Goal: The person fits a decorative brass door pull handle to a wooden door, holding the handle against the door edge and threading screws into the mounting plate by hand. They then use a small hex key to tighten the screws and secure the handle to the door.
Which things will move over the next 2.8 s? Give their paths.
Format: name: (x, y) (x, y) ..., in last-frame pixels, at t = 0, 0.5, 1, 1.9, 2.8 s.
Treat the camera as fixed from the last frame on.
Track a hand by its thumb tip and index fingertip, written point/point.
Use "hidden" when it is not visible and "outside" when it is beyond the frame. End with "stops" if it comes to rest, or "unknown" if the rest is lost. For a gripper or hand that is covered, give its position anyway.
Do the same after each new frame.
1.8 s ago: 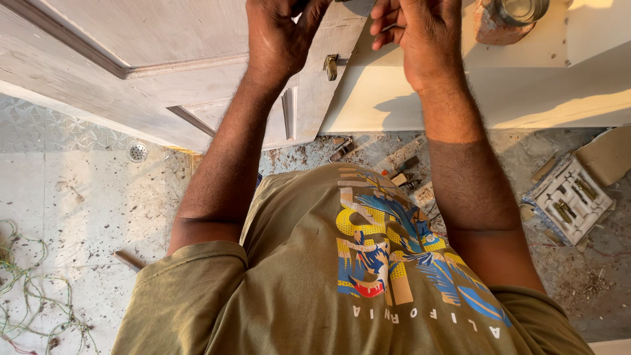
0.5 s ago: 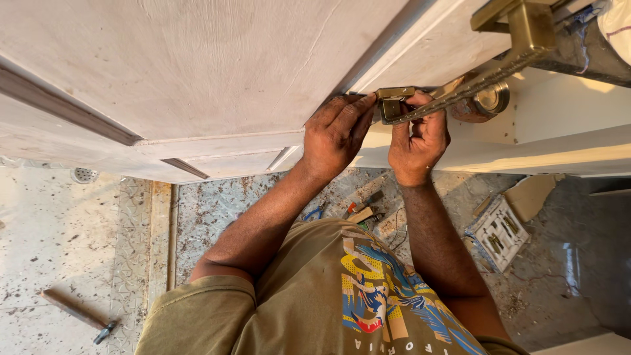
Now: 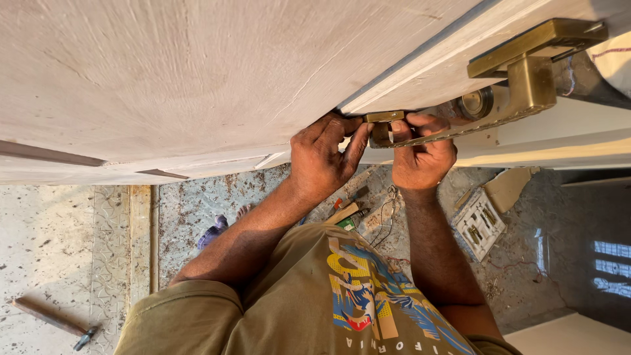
brass door pull handle: (463, 128) (390, 58) (335, 44) (316, 83) (283, 68)
small hex key: hidden hidden hidden (365, 105) (353, 103)
left hand: (367, 128)/(358, 125) (334, 98)/(326, 92) (330, 84)/(312, 72) (326, 91)/(301, 84) (318, 103)/(297, 103)
right hand: (398, 123)/(410, 118) (366, 88)/(374, 86) (349, 78)/(354, 69) (340, 167)/(370, 116) (352, 111)/(355, 105)

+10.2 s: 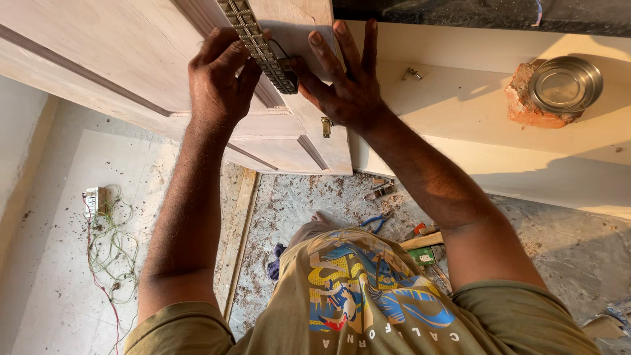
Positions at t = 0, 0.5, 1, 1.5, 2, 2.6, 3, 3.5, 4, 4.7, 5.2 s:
brass door pull handle: (251, 35) (250, 37) (305, 43) (342, 68) (311, 51) (228, 44) (213, 52) (210, 51) (211, 47) (208, 47) (219, 51)
small hex key: (279, 47) (280, 50) hidden hidden hidden (280, 58) (271, 61) (268, 62) (266, 61) (249, 47) (256, 51)
left hand: (253, 55)/(253, 45) (261, 47)/(267, 34) (288, 60)/(284, 39) (298, 57)/(303, 45) (283, 57)/(288, 43) (250, 47)/(269, 45) (255, 57)/(257, 50) (251, 60)/(255, 49) (243, 60)/(235, 46) (263, 61)/(262, 55) (266, 68)/(267, 62)
right hand: (309, 80)/(298, 63) (284, 80)/(299, 58) (306, 86)/(323, 72) (319, 85)/(342, 72) (295, 82)/(327, 75) (269, 83)/(304, 72) (262, 82)/(295, 74) (260, 81)/(294, 72) (259, 81)/(296, 72) (263, 81)/(294, 73) (267, 81)/(300, 73)

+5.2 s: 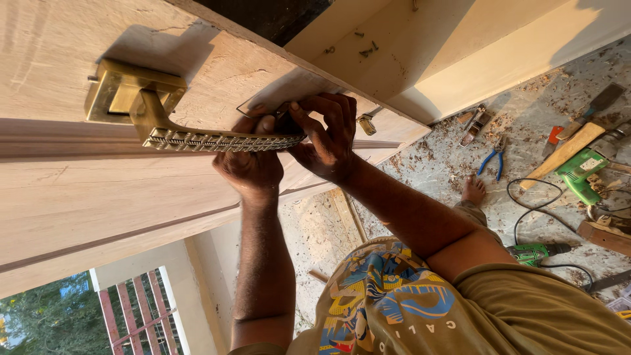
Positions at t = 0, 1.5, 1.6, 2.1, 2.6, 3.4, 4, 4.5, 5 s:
brass door pull handle: (217, 142) (361, 5) (364, 7) (364, 12) (363, 10) (359, 12) (365, 5) stops
small hex key: (246, 113) (344, 42) (338, 47) (345, 51) (339, 49) (341, 45) (370, 31) (370, 32) (344, 53)
left hand: (265, 120)/(262, 114) (338, 79)/(328, 68) (338, 80)/(330, 70) (337, 88)/(329, 69) (333, 85)/(327, 70) (331, 87)/(328, 74) (336, 86)/(330, 70) stops
right hand: (274, 130)/(293, 104) (354, 41)/(348, 30) (352, 41)/(347, 36) (350, 42)/(348, 37) (363, 35)/(336, 45) (365, 25)/(332, 39) (399, 43)/(376, 25) (397, 39)/(385, 24) (379, 79)/(368, 62)

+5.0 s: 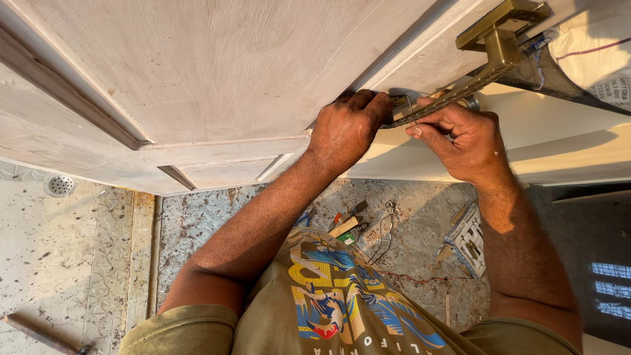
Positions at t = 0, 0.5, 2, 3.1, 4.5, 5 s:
small hex key: (407, 101) (406, 101) (406, 97) (417, 92) (411, 92) (410, 89)
right hand: (419, 130)/(421, 117) (409, 125)/(408, 123) (423, 121)/(418, 120) (438, 99)/(436, 90) (430, 91)/(430, 87) (427, 92)/(425, 81)

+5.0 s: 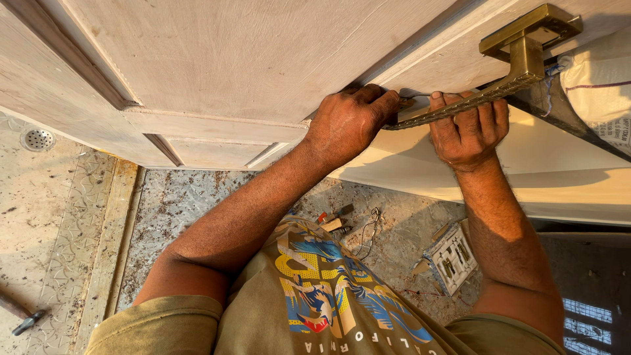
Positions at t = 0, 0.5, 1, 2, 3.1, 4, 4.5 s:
brass door pull handle: (468, 103) (472, 104) (469, 106) (408, 82) (315, 68) (417, 54) (400, 60)
small hex key: (421, 95) (419, 102) (418, 108) (409, 124) (410, 100) hidden hidden
left hand: (386, 113)/(393, 101) (388, 115)/(393, 103) (389, 118)/(393, 103) (376, 103)/(370, 96) (339, 118)/(323, 100) (383, 98)/(381, 71) (369, 97)/(356, 74)
right hand: (437, 101)/(437, 90) (434, 121)/(435, 110) (426, 138)/(425, 127) (390, 109)/(409, 98) (344, 117)/(357, 112) (401, 72)/(396, 63) (432, 82)/(437, 81)

